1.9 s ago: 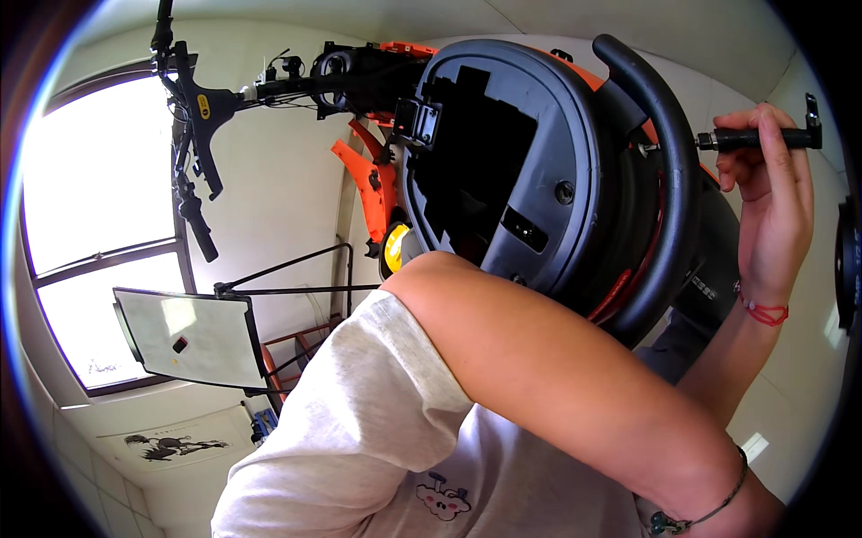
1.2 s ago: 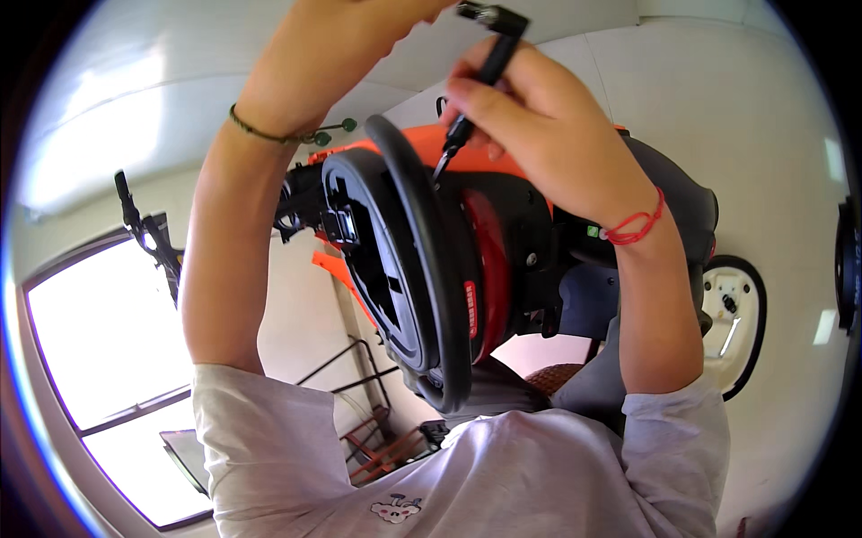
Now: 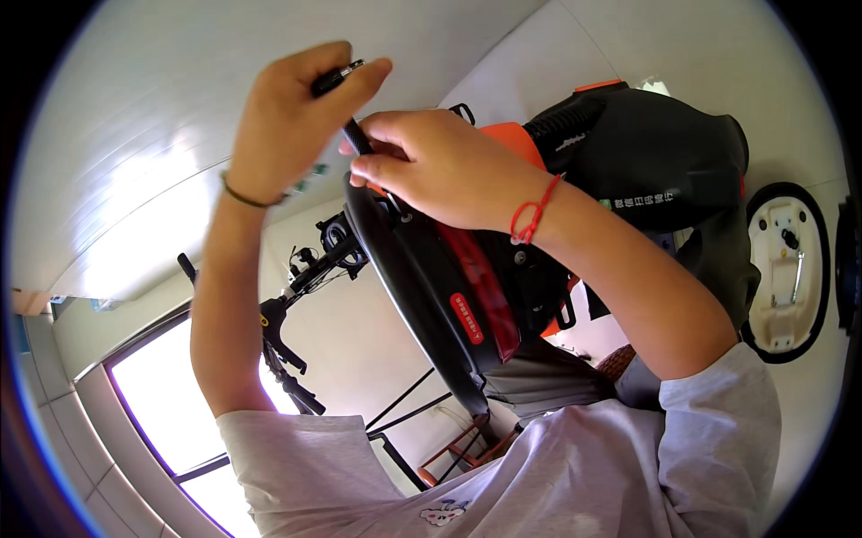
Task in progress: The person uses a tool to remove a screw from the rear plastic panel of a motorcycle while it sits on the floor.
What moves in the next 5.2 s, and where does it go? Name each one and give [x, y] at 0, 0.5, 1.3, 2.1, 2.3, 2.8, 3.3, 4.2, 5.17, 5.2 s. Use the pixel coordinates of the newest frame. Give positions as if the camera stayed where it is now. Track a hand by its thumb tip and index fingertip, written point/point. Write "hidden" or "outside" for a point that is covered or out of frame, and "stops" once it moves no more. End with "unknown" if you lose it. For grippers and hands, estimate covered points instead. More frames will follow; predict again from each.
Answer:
black L-shaped screwdriver: [356, 134] [369, 124] [372, 121] [372, 133] [371, 130] [376, 136] [366, 132] [355, 136] [368, 130] [368, 130]
left hand: [374, 73]/[335, 96] [346, 95]/[388, 108] [361, 49]/[356, 69] [360, 67]/[303, 117] [336, 45]/[368, 71] [375, 56]/[341, 92] [300, 58]/[385, 62] [341, 77]/[360, 88] [348, 76]/[367, 86] [342, 72]/[366, 85]
right hand: [357, 170]/[374, 168] [366, 171]/[388, 166] [366, 163]/[393, 169] [368, 166]/[390, 164] [364, 170]/[378, 169] [360, 175]/[381, 164] [360, 186]/[369, 165] [359, 169]/[384, 172] [356, 160]/[382, 153] [357, 158]/[381, 149]

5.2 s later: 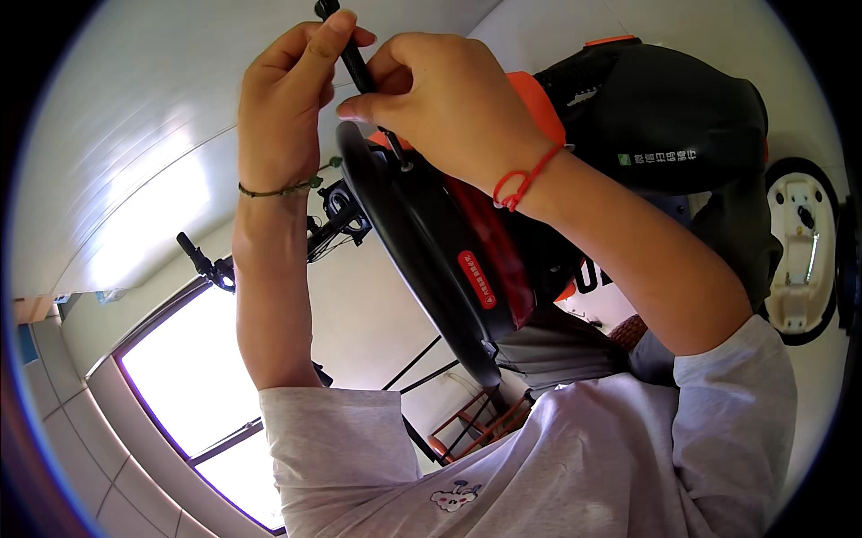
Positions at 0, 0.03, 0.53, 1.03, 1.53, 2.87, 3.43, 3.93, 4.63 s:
left hand: [335, 19]/[358, 32] [329, 16]/[358, 32] [332, 2]/[281, 40] [331, 22]/[373, 31] [342, 7]/[379, 4] [319, 38]/[366, 44] [343, 32]/[350, 52] [325, 36]/[364, 33] [321, 35]/[338, 50]

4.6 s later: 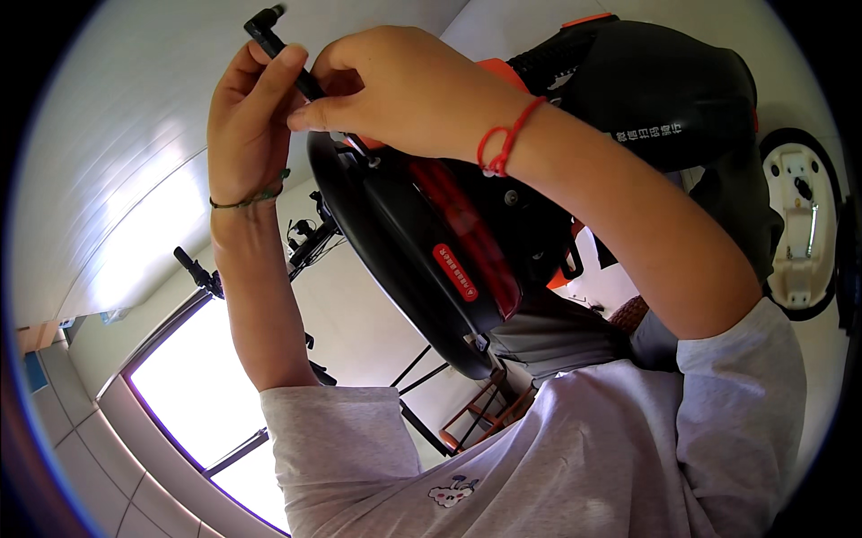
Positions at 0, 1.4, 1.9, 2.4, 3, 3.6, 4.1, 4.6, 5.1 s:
black L-shaped screwdriver: [310, 87] [351, 57] [351, 52] [367, 44] [470, 18] [473, 27] stops
left hand: [280, 45]/[300, 57] [347, 129]/[340, 120] [376, 167]/[343, 158] [373, 166]/[348, 162] [374, 158]/[353, 152] [369, 162]/[345, 154] [361, 154]/[361, 143] [361, 160]/[354, 148] [372, 160]/[350, 151]
right hand: [309, 123]/[340, 107] [344, 90]/[365, 79] [352, 76]/[371, 64] [345, 52]/[349, 47] [465, 10]/[469, 7] [456, 23]/[462, 21] [454, 22]/[462, 23] [461, 28]/[471, 29] [462, 27]/[473, 29]

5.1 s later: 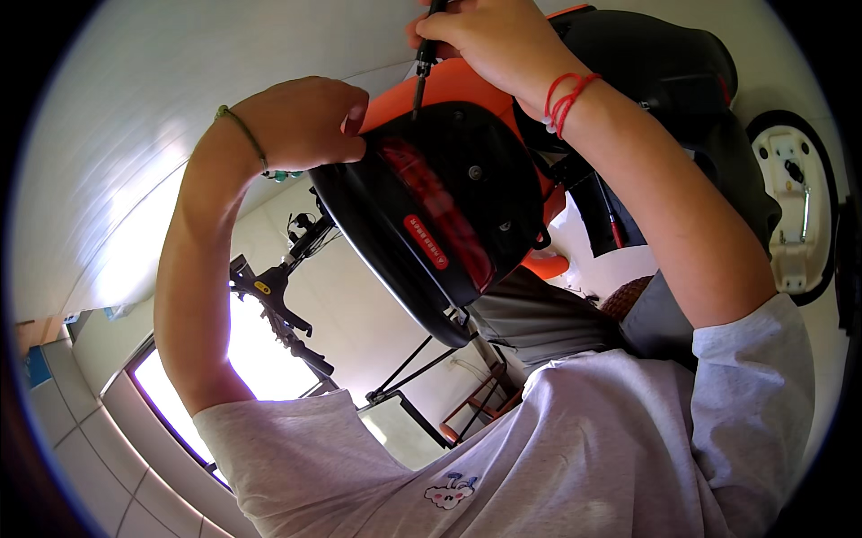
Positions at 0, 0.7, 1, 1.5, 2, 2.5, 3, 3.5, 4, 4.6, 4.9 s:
black L-shaped screwdriver: [431, 30] [430, 31] [429, 33] [430, 34] [427, 37] [427, 41] [448, 43] outside hidden hidden hidden
small silver screw: hidden hidden hidden hidden hidden hidden hidden [536, 309] [603, 281] [620, 259] [616, 258]
left hand: [351, 146]/[332, 139] [353, 144]/[332, 139] [349, 146]/[333, 139] [352, 143]/[334, 137] [348, 148]/[336, 138] [353, 135]/[330, 131] [287, 297]/[292, 284] [528, 317]/[531, 311] [595, 285]/[597, 280] [611, 265]/[613, 263] [613, 272]/[614, 269]
right hand: [420, 26]/[433, 26] [421, 28]/[432, 28] [423, 27]/[433, 30] [427, 27]/[438, 32] [425, 25]/[438, 31] [425, 26]/[438, 32] outside unknown

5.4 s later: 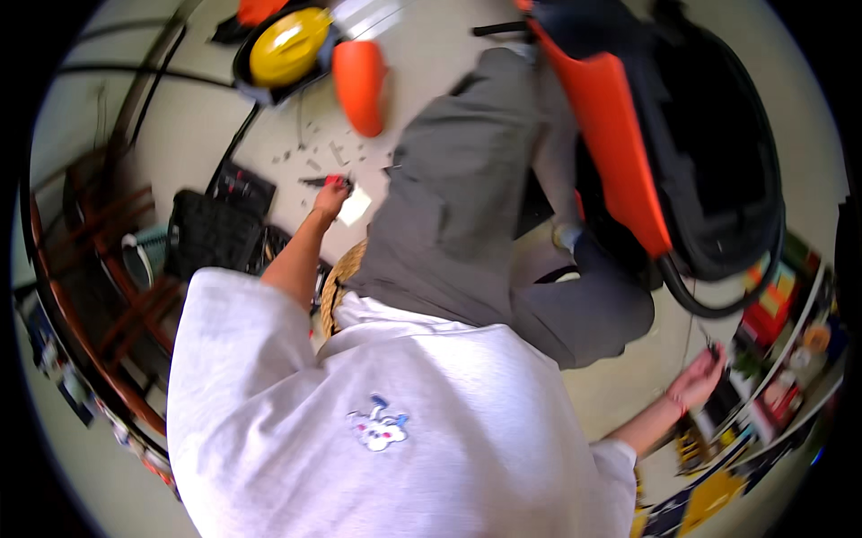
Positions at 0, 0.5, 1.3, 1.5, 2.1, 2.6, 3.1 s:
black L-shaped screwdriver: [713, 350] [716, 277] [718, 259] [715, 260] stops
left hand: [345, 190]/[346, 193] [339, 143]/[345, 140] [751, 277]/[750, 270] [745, 266]/[741, 256] [738, 274]/[735, 263] stops
right hand: [724, 360]/[723, 346] [720, 289]/[721, 282] [721, 259]/[726, 258] [715, 258]/[724, 262] [712, 264]/[722, 271] stops

